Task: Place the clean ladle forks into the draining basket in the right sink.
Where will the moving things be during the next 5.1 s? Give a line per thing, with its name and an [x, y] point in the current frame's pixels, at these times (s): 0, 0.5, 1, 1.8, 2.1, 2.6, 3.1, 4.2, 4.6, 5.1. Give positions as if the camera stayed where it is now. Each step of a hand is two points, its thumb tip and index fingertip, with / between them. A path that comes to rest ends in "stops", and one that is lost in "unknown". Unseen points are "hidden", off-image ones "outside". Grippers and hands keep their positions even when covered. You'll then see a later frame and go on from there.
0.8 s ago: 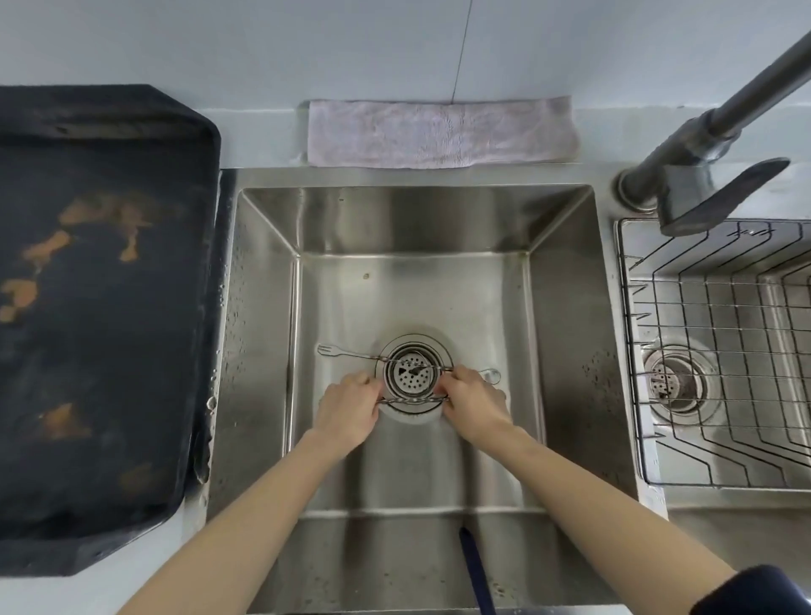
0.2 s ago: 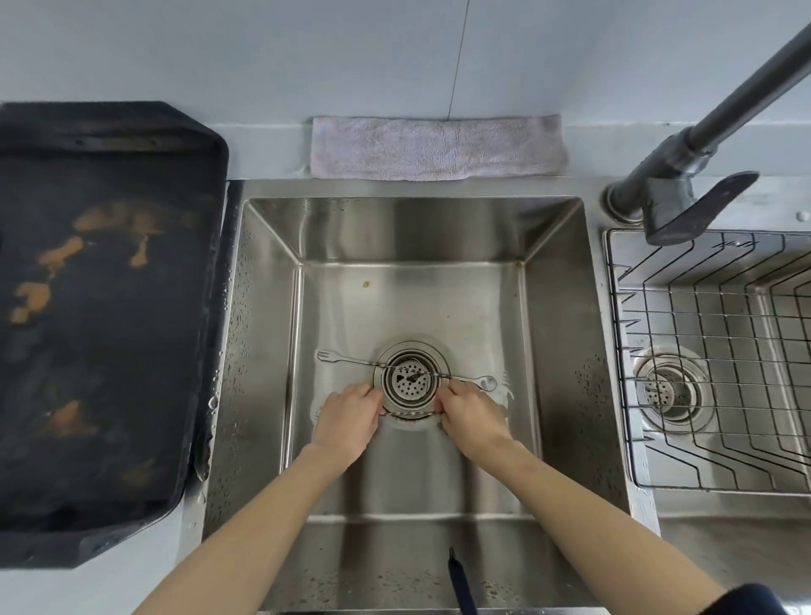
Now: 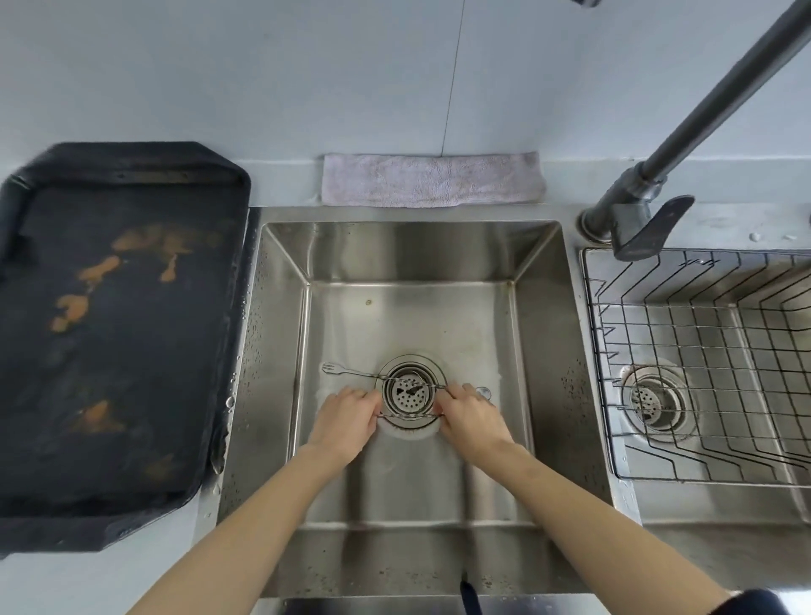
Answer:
thin twisted steel ladle fork: [409, 417] [429, 412] [551, 390] [774, 373] [748, 363] [702, 354] [698, 350] [706, 356] stops
left hand: [370, 406]/[376, 402] [387, 385]/[396, 373] [508, 378]/[504, 362] [739, 364]/[728, 350] [723, 357]/[714, 347] [677, 349]/[672, 343] [669, 342]/[662, 338] [650, 354]/[646, 322] [508, 387]/[507, 337] [415, 396]/[409, 344]
right hand: [452, 406]/[438, 398] [484, 380]/[469, 367] [626, 386]/[601, 368] outside [807, 363]/[776, 352] [746, 354]/[725, 348] [744, 353]/[726, 347] [752, 366]/[723, 330] [601, 388]/[583, 344] [487, 389]/[479, 355]

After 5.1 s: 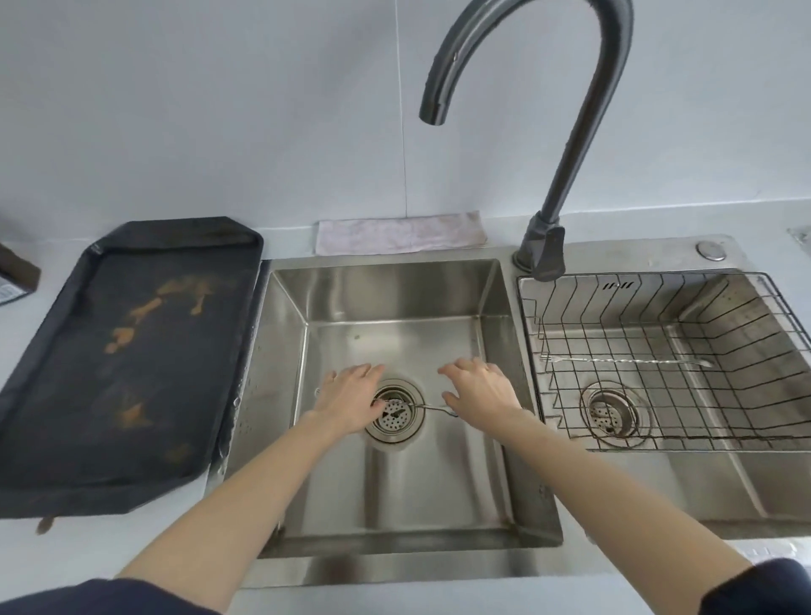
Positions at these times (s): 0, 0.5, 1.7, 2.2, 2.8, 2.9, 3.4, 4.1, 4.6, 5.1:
thin twisted steel ladle fork: [394, 403] [388, 399] [393, 394] [399, 363] [489, 356] [529, 350] [645, 346] [628, 390] [635, 396] [624, 398]
left hand: [386, 396]/[383, 357] [370, 397]/[372, 379] [369, 380]/[374, 377] [375, 358]/[379, 352] [470, 351]/[472, 346] [500, 346]/[502, 340] [623, 349]/[621, 343] [601, 381]/[604, 377] [611, 387]/[611, 382] [596, 392]/[598, 385]
right hand: [444, 387]/[439, 363] [422, 393]/[417, 385] [420, 384]/[412, 383] [434, 351]/[422, 347] [551, 351]/[538, 346] [590, 344]/[576, 340] [717, 344]/[695, 338] [682, 384]/[667, 384] [690, 387]/[675, 389] [680, 389]/[665, 391]

